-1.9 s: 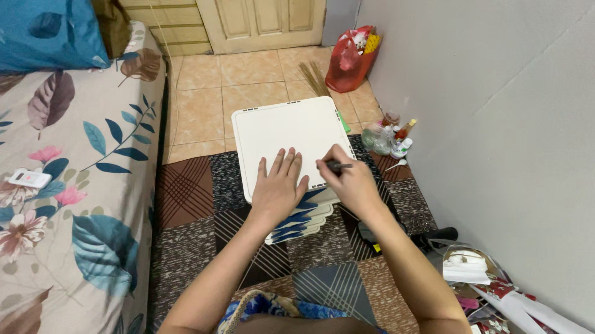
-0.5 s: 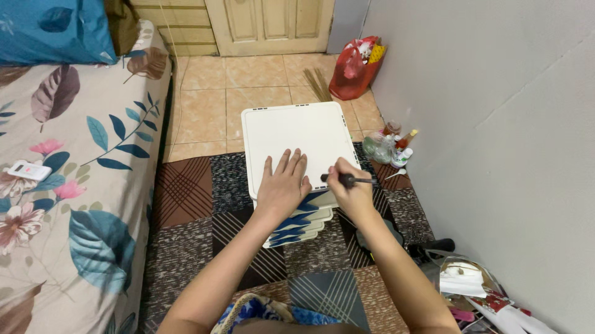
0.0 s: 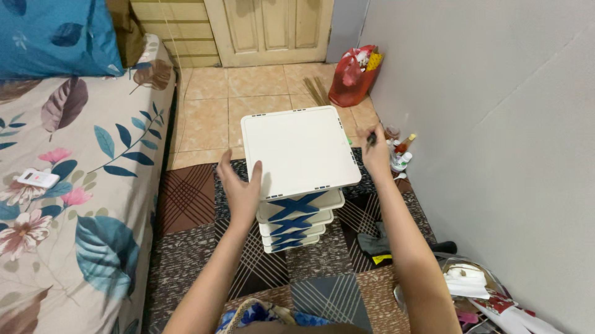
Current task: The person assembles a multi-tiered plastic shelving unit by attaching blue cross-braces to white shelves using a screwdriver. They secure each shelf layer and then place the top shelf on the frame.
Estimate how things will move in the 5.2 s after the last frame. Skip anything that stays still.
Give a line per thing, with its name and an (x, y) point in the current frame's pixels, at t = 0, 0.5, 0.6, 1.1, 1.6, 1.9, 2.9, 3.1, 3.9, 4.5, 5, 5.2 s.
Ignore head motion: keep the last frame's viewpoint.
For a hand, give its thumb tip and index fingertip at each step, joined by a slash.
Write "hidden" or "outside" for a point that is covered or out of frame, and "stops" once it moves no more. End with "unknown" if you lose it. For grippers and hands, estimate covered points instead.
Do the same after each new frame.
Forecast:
white tiered shelving unit with blue cross-braces: (298, 174) (308, 158) (313, 156) (343, 158) (336, 151) (335, 155) (338, 156) (338, 155) (340, 157) (335, 150) stops
black-handled screwdriver: (371, 140) (370, 134) (378, 140) (404, 160) (399, 152) (370, 133) (318, 134) (308, 140) (313, 146) (430, 147) (415, 125) (392, 129)
left hand: (261, 165)/(235, 150) (276, 141)/(275, 129) (284, 135)/(285, 123) (314, 138)/(313, 129) (305, 132)/(287, 118) (297, 130)/(295, 126) (293, 135)/(299, 128) (293, 135)/(299, 129) (294, 135)/(300, 130) (342, 135)/(337, 114) (386, 166)/(379, 134) (385, 167)/(379, 134)
right hand: (354, 128)/(363, 133) (353, 135)/(366, 130) (360, 139)/(374, 134) (389, 155)/(402, 156) (392, 142)/(405, 144) (358, 126)/(361, 118) (301, 134)/(308, 136) (298, 139)/(305, 137) (301, 148)/(309, 148) (423, 134)/(416, 149) (397, 118)/(405, 124) (385, 125)/(391, 127)

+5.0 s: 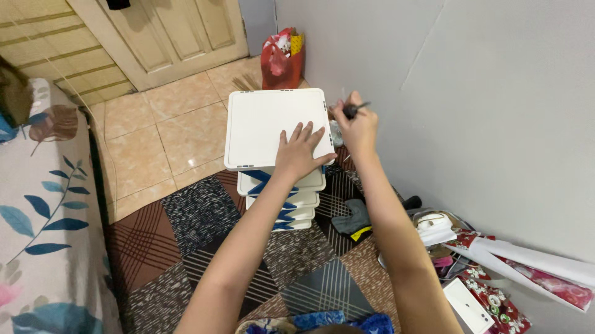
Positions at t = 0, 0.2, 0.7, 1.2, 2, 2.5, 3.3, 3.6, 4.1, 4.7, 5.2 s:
white tiered shelving unit with blue cross-braces: (279, 155) (278, 155) (279, 154) (279, 155) (279, 157) (274, 164) (262, 162) (260, 159) (261, 162) stops
black-handled screwdriver: (351, 110) (331, 120) (350, 119) (349, 120) (339, 130) (339, 153) (360, 174) (356, 144) (327, 142) (323, 135) (319, 139)
left hand: (336, 158)/(321, 127) (336, 159)/(320, 126) (335, 160)/(320, 129) (336, 161)/(321, 129) (292, 177)/(233, 173) (256, 170)/(213, 148) (303, 179)/(297, 159) (299, 184)/(296, 161) (299, 185)/(298, 163) stops
right hand: (332, 108)/(341, 112) (323, 118)/(329, 118) (328, 123)/(337, 122) (327, 124)/(334, 123) (328, 130)/(327, 120) (330, 155)/(325, 142) (349, 166)/(345, 169) (338, 146)/(343, 146) (313, 144)/(319, 140) (313, 140)/(317, 140) (314, 141)/(321, 144)

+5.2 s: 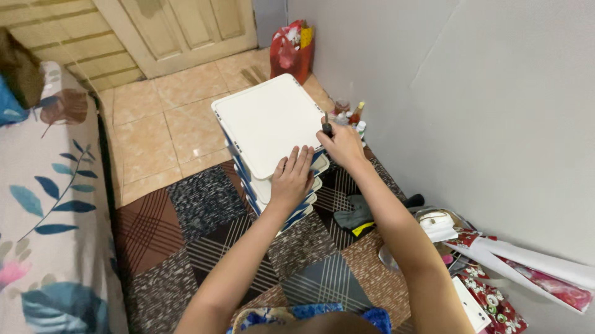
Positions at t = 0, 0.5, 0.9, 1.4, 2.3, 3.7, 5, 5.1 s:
white tiered shelving unit with blue cross-braces: (274, 147) (273, 146) (275, 152) (276, 147) (281, 157) (281, 164) (280, 167) (284, 170)
black-handled screwdriver: (327, 127) (331, 129) (334, 131) (331, 97) (331, 163) (350, 132) (352, 133) (362, 131)
left hand: (311, 172)/(309, 148) (313, 171)/(311, 146) (313, 174)/(311, 146) (303, 155)/(280, 128) (251, 129)/(233, 120) (264, 134)/(237, 127) (254, 128)/(238, 126) (232, 120)/(239, 125)
right hand: (323, 129)/(329, 132) (329, 125)/(333, 127) (324, 132)/(328, 129) (324, 95)/(329, 91) (323, 157)/(334, 151) (329, 139)/(337, 141) (340, 131)/(342, 133) (350, 124)/(352, 126)

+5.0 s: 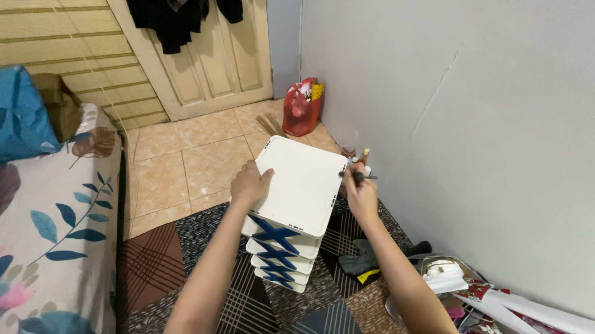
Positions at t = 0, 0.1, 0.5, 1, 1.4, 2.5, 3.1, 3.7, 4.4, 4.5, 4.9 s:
white tiered shelving unit with blue cross-braces: (289, 206) (292, 208) (295, 205) (306, 133) (286, 95) (299, 210) (301, 219) (299, 220) (298, 214) stops
black-handled screwdriver: (358, 176) (368, 175) (352, 168) (370, 99) (381, 54) (356, 142) (264, 136) (269, 142) (297, 142) (293, 152) (264, 151)
left hand: (267, 168)/(252, 165) (248, 160)/(253, 164) (252, 166)/(265, 171) (240, 127)/(258, 123) (190, 82)/(237, 77) (255, 190)/(253, 180) (259, 202)/(257, 182) (259, 207)/(258, 186) (259, 197)/(250, 178) stops
right hand: (347, 174)/(349, 176) (357, 169)/(359, 170) (341, 166)/(353, 162) (355, 98)/(367, 92) (357, 54)/(375, 45) (347, 135)/(352, 136) (254, 138)/(260, 144) (252, 144)/(256, 150) (295, 146)/(298, 141) (296, 140)/(297, 140) (262, 147)/(268, 142)

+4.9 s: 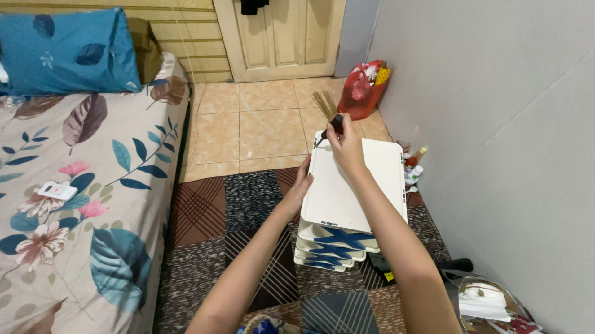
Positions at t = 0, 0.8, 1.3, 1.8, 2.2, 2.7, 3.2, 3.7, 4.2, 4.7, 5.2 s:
black-handled screwdriver: (329, 130) (321, 126) (332, 124) (319, 123) (323, 125) (337, 126) (327, 159) (298, 162) (292, 156) (419, 147) (421, 144)
left hand: (312, 174)/(311, 156) (313, 175)/(312, 156) (313, 175)/(313, 156) (315, 175)/(315, 157) (311, 174)/(312, 156) (314, 172)/(312, 153) (313, 193)/(310, 157) (315, 190)/(311, 163) (311, 189)/(312, 167) (320, 177)/(303, 143) (363, 164)/(353, 136)
right hand: (328, 126)/(335, 122) (314, 127)/(315, 135) (324, 116)/(324, 131) (312, 126)/(315, 131) (314, 127)/(317, 132) (326, 122)/(327, 135) (316, 157)/(315, 168) (296, 166)/(301, 165) (288, 162)/(295, 160) (404, 143)/(401, 148) (409, 144)/(412, 147)

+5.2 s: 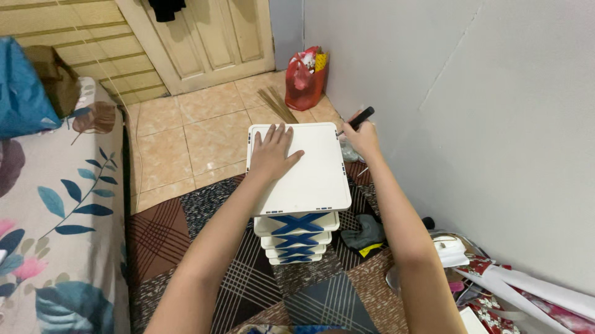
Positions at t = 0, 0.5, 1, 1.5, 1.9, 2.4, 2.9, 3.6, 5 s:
white tiered shelving unit with blue cross-braces: (298, 190) (301, 190) (300, 188) (301, 188) (302, 187) (301, 188) (290, 185) (292, 180) (288, 179)
black-handled screwdriver: (355, 122) (329, 119) (341, 116) (374, 155) (367, 158) (373, 164) (402, 179) (357, 175) (312, 115)
left hand: (303, 153)/(289, 127) (307, 153)/(293, 127) (308, 153)/(294, 128) (307, 153)/(293, 129) (307, 152)/(294, 128) (307, 152)/(293, 129) (279, 137)/(265, 112) (244, 137)/(246, 131) (287, 182)/(272, 177)
right hand: (344, 124)/(349, 126) (329, 123)/(331, 124) (334, 118)/(338, 120) (365, 141)/(369, 153) (355, 147)/(362, 153) (359, 150)/(356, 157) (391, 168)/(385, 164) (340, 169)/(339, 172) (305, 118)/(308, 113)

